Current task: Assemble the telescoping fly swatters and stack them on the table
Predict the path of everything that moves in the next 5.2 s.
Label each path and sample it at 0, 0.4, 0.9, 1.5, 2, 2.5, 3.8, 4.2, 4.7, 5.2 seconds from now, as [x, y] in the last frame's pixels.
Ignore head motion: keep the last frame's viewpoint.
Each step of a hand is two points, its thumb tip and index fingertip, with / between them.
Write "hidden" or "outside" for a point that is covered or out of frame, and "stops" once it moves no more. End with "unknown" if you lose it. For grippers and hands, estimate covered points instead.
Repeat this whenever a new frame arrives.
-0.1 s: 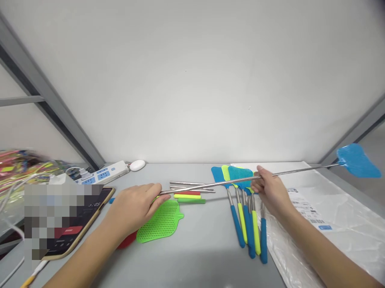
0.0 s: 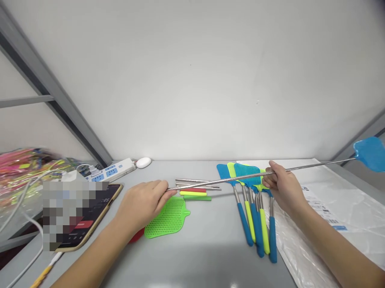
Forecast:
blue telescoping fly swatter: [259, 175] [253, 174] [264, 179] [264, 183] [252, 177] [251, 177] [272, 193] [257, 190] [244, 180] [249, 180]
left hand: [170, 191]/[160, 197] [149, 178]/[139, 193] [163, 187]/[161, 198] [168, 195]/[161, 209] [150, 184]/[139, 201] [143, 178]/[132, 194] [177, 200]/[164, 214] [160, 186]/[147, 201] [133, 171]/[122, 188] [143, 173]/[132, 191]
right hand: [268, 161]/[277, 178] [268, 162]/[279, 180] [255, 169]/[265, 186] [251, 174]/[264, 193] [260, 167]/[273, 186] [262, 167]/[275, 184] [243, 184]/[252, 203] [249, 180]/[262, 200] [260, 170]/[275, 189] [260, 169]/[274, 188]

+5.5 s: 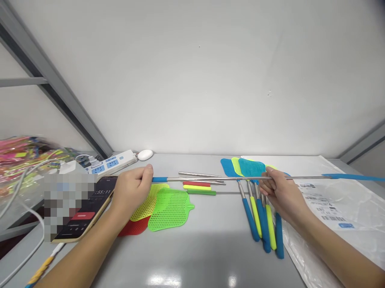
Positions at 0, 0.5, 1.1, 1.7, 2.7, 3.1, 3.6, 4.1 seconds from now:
blue telescoping fly swatter: [262, 178] [273, 186] [245, 173] [246, 176] [252, 192] [224, 179] [216, 173] [222, 184]
left hand: [151, 168]/[140, 187] [178, 185]/[165, 202] [142, 164]/[130, 181] [151, 168]/[140, 185] [180, 192]/[172, 198] [147, 174]/[138, 191] [150, 171]/[148, 184] [169, 192]/[172, 193]
right hand: [264, 166]/[276, 185] [260, 173]/[271, 195] [277, 161]/[286, 183] [286, 167]/[269, 167] [277, 177]/[246, 181] [284, 178]/[253, 183] [267, 171]/[267, 186] [256, 181]/[258, 203]

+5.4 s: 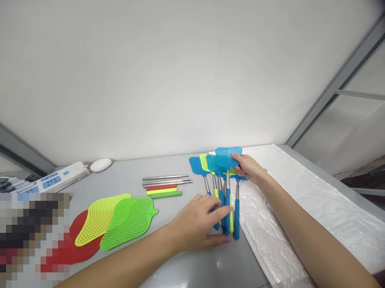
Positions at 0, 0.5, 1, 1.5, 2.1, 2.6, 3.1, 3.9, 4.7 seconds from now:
blue telescoping fly swatter: [228, 188] [229, 191] [221, 189] [218, 191] [216, 194] stops
telescoping metal rod: [165, 177] [165, 177] [165, 177] [165, 177] [165, 177] [165, 177] [165, 182] [203, 179] [200, 187]
green handle grip: [167, 194] [167, 194] [167, 194] [167, 194] [167, 194] [167, 194] [169, 201] [171, 208] [171, 209]
left hand: [231, 242]/[233, 210] [227, 231]/[231, 218] [224, 230]/[223, 227] [226, 234]/[223, 225] [228, 247]/[222, 231] [170, 237]/[170, 229] [162, 223]/[160, 214] [164, 221]/[162, 211] [166, 212]/[165, 211]
right hand: [230, 154]/[238, 163] [230, 161]/[238, 160] [219, 163]/[220, 155] [216, 167]/[215, 163] [211, 174]/[210, 172] [206, 180]/[204, 180] [168, 181]/[168, 181] [201, 178]/[200, 178] [198, 193]/[202, 180]

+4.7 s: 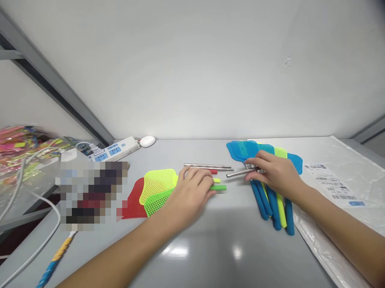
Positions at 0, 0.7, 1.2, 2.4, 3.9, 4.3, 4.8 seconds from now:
telescoping metal rod: [247, 171] [243, 176] [240, 176] [235, 180] [248, 174] [277, 177] [261, 178]
green handle grip: [214, 187] [212, 183] [210, 182] [204, 183] [216, 172] [294, 219] [286, 215]
green mesh swatter head: [161, 203] [161, 203] [161, 203] [161, 203] [161, 203] [161, 203] [169, 217]
left hand: [214, 190]/[212, 188] [212, 187]/[214, 183] [211, 187]/[213, 182] [201, 180]/[208, 176] [187, 164]/[190, 173] [197, 180]/[193, 186] [193, 211]/[188, 195]
right hand: [245, 177]/[247, 164] [246, 177]/[247, 172] [244, 178]/[247, 173] [248, 182]/[242, 181] [258, 176]/[254, 179] [271, 159]/[276, 177] [256, 165]/[251, 175]

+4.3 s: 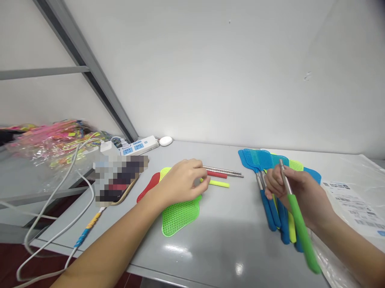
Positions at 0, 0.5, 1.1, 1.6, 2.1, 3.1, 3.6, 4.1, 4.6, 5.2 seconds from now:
telescoping metal rod: [288, 186] [271, 185] [267, 188] [261, 194] [249, 214] [276, 207] [262, 217] [257, 218] [258, 221] [263, 221]
green handle grip: [304, 232] [295, 227] [292, 229] [291, 233] [284, 258] [283, 254] [289, 265] [292, 267] [293, 266] [296, 262]
green mesh swatter head: [180, 211] [180, 209] [207, 248] [214, 225] [226, 233] [255, 172] [216, 171] [219, 171] [224, 169] [229, 167]
left hand: [208, 179]/[204, 184] [202, 207]/[198, 192] [237, 254]/[232, 240] [227, 190]/[224, 194] [232, 188]/[230, 188] [253, 195]/[263, 192] [213, 175]/[220, 178] [218, 177]/[223, 178] [232, 184]/[245, 190] [236, 184]/[248, 192]
right hand: [283, 168]/[286, 185] [267, 172]/[261, 181] [262, 175]/[257, 184] [254, 188]/[243, 195] [235, 217]/[234, 221] [258, 186]/[249, 200] [252, 209]/[241, 222] [249, 213]/[242, 224] [248, 213]/[241, 224] [249, 207]/[242, 213]

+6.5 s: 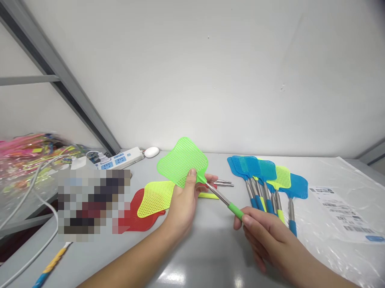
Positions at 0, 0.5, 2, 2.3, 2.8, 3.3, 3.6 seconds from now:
telescoping metal rod: [220, 195] [221, 190] [242, 217] [231, 204] [228, 204] [225, 199] [221, 195]
green handle grip: [243, 218] [247, 211] [279, 263] [280, 263] [281, 263] [282, 257] [287, 258]
green mesh swatter head: [183, 162] [183, 161] [208, 173] [181, 158] [177, 153] [166, 144] [158, 138]
left hand: [194, 170]/[209, 176] [199, 172]/[214, 178] [228, 196]/[234, 201] [205, 175]/[211, 180] [222, 188]/[230, 200] [227, 192]/[233, 199] [208, 177]/[216, 187]
right hand: [242, 215]/[235, 229] [243, 214]/[243, 226] [236, 211]/[243, 232] [240, 218]/[251, 234] [237, 217]/[247, 237] [237, 215]/[245, 234] [238, 214]/[248, 234]

